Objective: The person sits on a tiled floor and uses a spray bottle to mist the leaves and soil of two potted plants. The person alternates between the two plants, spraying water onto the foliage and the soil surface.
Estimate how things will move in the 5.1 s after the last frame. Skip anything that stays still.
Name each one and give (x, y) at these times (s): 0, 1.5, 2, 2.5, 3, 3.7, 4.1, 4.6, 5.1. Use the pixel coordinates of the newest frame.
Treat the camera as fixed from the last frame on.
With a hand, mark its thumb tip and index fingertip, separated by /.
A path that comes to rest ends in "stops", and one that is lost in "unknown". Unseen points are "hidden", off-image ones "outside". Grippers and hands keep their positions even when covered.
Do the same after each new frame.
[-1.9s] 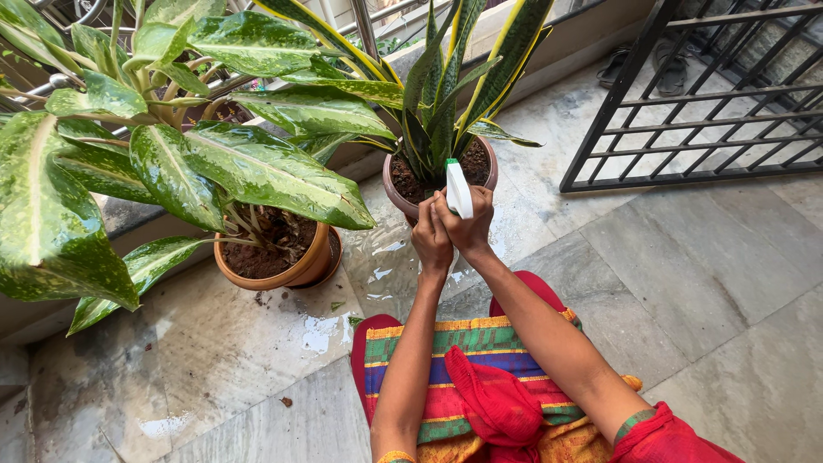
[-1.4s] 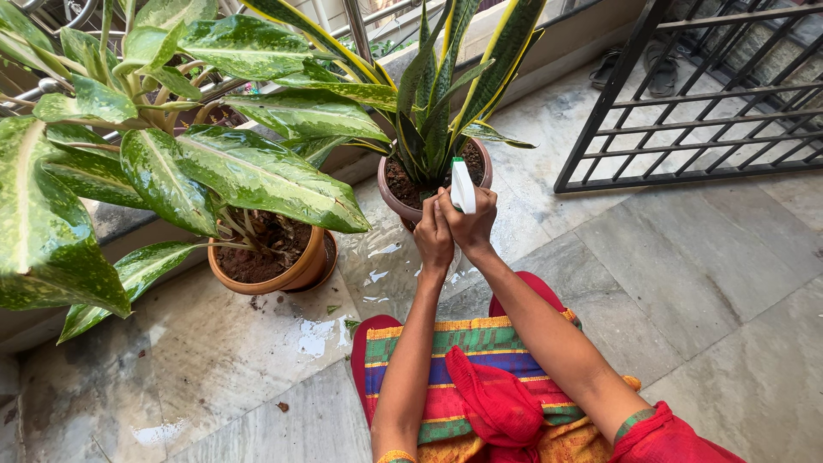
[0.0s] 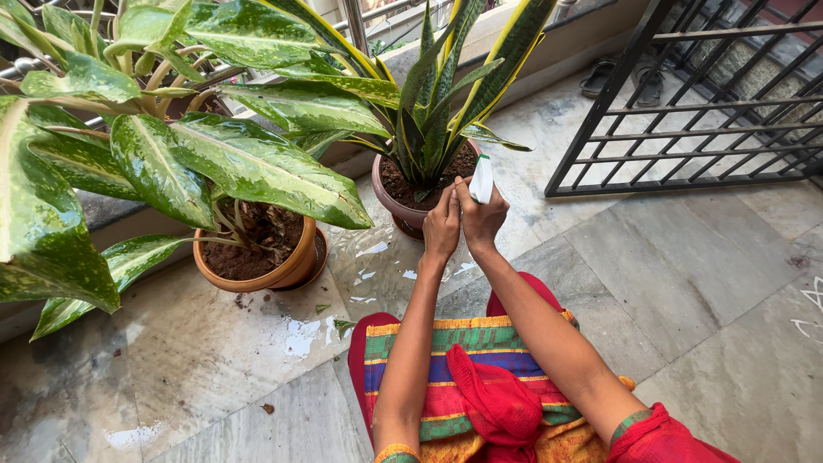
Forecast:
clear spray bottle with white and green trigger head: (481, 189) (460, 192) (420, 200) (411, 202) (404, 208) (399, 221) (404, 226) (420, 219) (396, 244)
left hand: (454, 191)/(461, 180) (432, 202)/(439, 202) (402, 211)/(408, 199) (393, 215)/(400, 207) (385, 221)/(390, 210) (373, 238)/(379, 224) (378, 245)/(390, 236) (387, 245)/(389, 220) (360, 268)/(361, 241)
right hand: (459, 179)/(465, 183) (437, 191)/(439, 193) (399, 210)/(411, 199) (391, 210)/(400, 202) (383, 218)/(393, 208) (371, 235)/(382, 224) (374, 245)/(388, 231) (384, 240)/(388, 228) (354, 271)/(364, 246)

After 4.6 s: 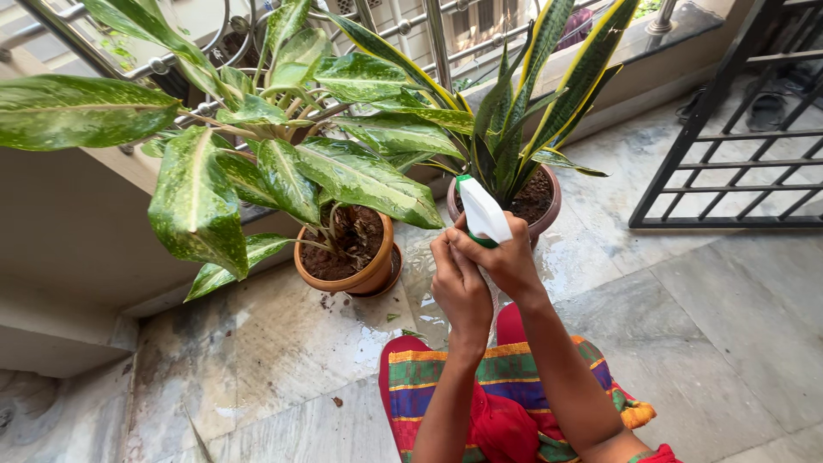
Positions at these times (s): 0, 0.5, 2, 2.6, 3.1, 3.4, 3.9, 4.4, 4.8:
clear spray bottle with white and green trigger head: (485, 221) (462, 239) (411, 259) (392, 267) (387, 268) stops
left hand: (455, 240)/(459, 221) (431, 255)/(434, 235) (385, 274)/(390, 253) (369, 282)/(375, 265) (366, 285)/(376, 272) (363, 285)/(368, 263) stops
right hand: (452, 235)/(457, 227) (426, 257)/(436, 237) (378, 278)/(391, 256) (362, 289)/(373, 268) (355, 289)/(369, 269) (353, 289)/(366, 263) (358, 287)/(371, 263) (361, 284)/(376, 263) (358, 284)/(371, 270)

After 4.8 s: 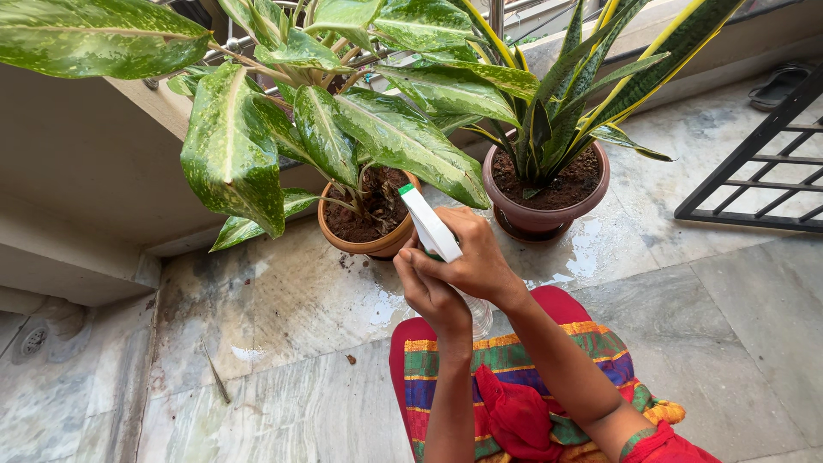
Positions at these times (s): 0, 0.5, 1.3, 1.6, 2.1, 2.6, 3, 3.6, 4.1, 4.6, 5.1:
clear spray bottle with white and green trigger head: (435, 234) (439, 230) (475, 220) (491, 212) (514, 205) (535, 202) (537, 203) (520, 215) (473, 223) (433, 232) (429, 229)
left hand: (411, 254)/(420, 232) (413, 249)/(421, 229) (450, 241)/(454, 214) (470, 236)/(478, 215) (489, 229)/(500, 214) (509, 227)/(519, 211) (509, 224)/(522, 210) (491, 234)/(504, 218) (447, 243)/(461, 228) (413, 250)/(428, 238) (411, 247)/(425, 240)
right hand: (407, 255)/(421, 240) (410, 251)/(420, 233) (444, 241)/(459, 220) (463, 233)/(476, 219) (483, 224)/(497, 215) (504, 219)/(520, 213) (505, 215)/(518, 208) (488, 229)/(502, 220) (442, 240)/(456, 230) (408, 249)/(427, 239) (408, 244)/(421, 238)

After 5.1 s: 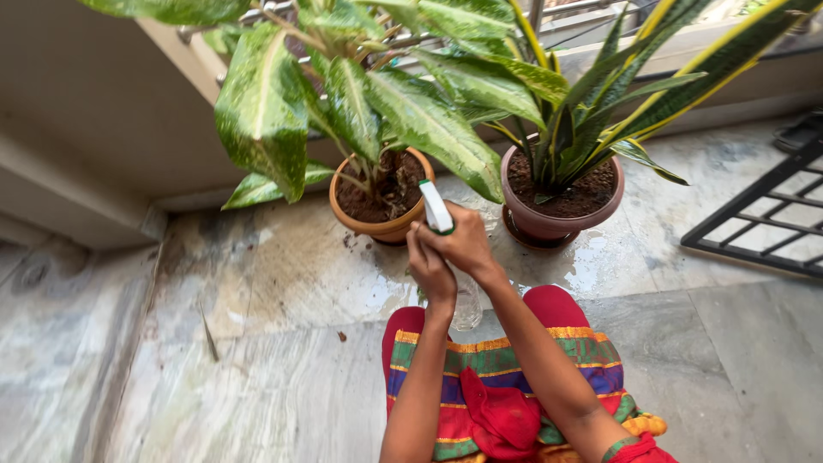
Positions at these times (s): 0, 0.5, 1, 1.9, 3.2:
clear spray bottle with white and green trigger head: (438, 215) (433, 220) (430, 224) (435, 232) (428, 233)
left hand: (418, 230)/(432, 225) (412, 242)/(422, 232) (407, 244)/(417, 231) (418, 252)/(427, 243) (413, 253)/(423, 247)
right hand: (416, 226)/(429, 223) (407, 236)/(416, 225) (406, 238)/(419, 231) (418, 251)/(432, 246) (411, 249)/(428, 253)

